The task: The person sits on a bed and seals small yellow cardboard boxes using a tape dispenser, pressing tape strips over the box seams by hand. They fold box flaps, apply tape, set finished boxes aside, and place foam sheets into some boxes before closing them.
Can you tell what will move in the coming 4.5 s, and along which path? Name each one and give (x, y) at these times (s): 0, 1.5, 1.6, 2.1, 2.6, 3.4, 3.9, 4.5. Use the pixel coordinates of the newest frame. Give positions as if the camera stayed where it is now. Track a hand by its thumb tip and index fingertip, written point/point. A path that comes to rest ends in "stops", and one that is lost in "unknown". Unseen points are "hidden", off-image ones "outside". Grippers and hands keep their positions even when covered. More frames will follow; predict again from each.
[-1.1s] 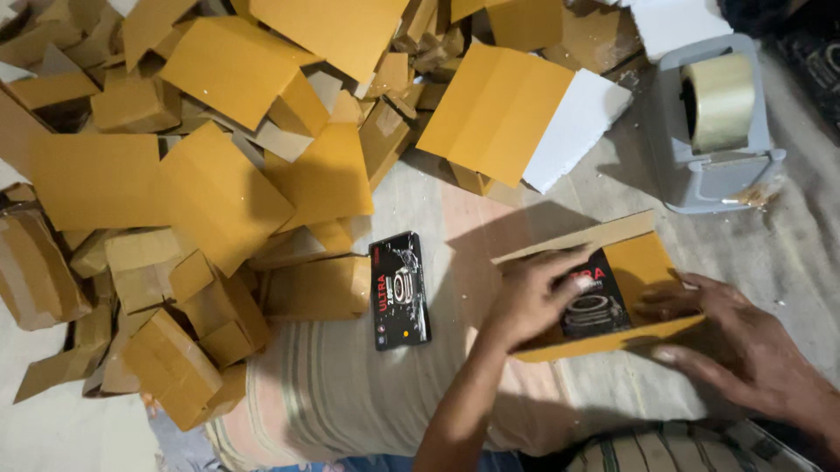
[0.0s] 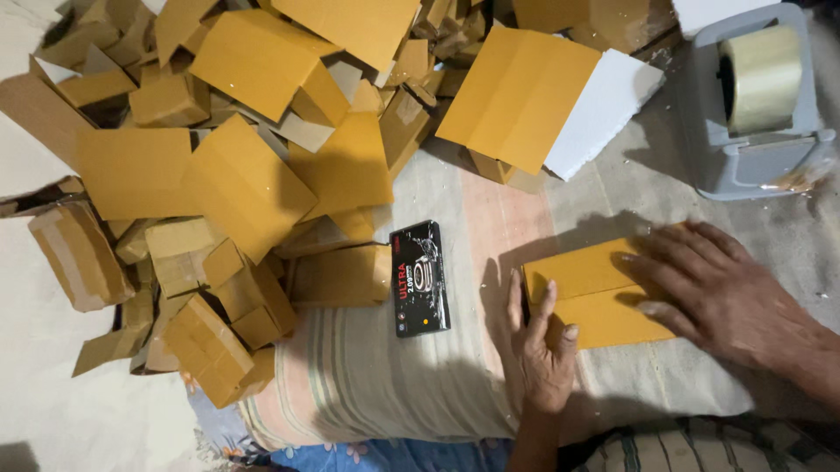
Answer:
small yellow cardboard box: (606, 291) (651, 284) (654, 285) (655, 279) (656, 278) (792, 270) (806, 267) (804, 264)
left hand: (576, 328)/(552, 287) (671, 233)/(627, 184) (659, 221)/(605, 177) (653, 254)/(632, 236) (651, 258)/(638, 242) (783, 227)/(767, 201) (786, 204)/(762, 186) (781, 201)/(757, 186)
right hand: (651, 316)/(635, 253) (678, 374)/(703, 290) (680, 373)/(703, 290) (692, 369)/(720, 307) (687, 374)/(712, 312) (822, 275)/(836, 250) outside (794, 118)/(825, 83)

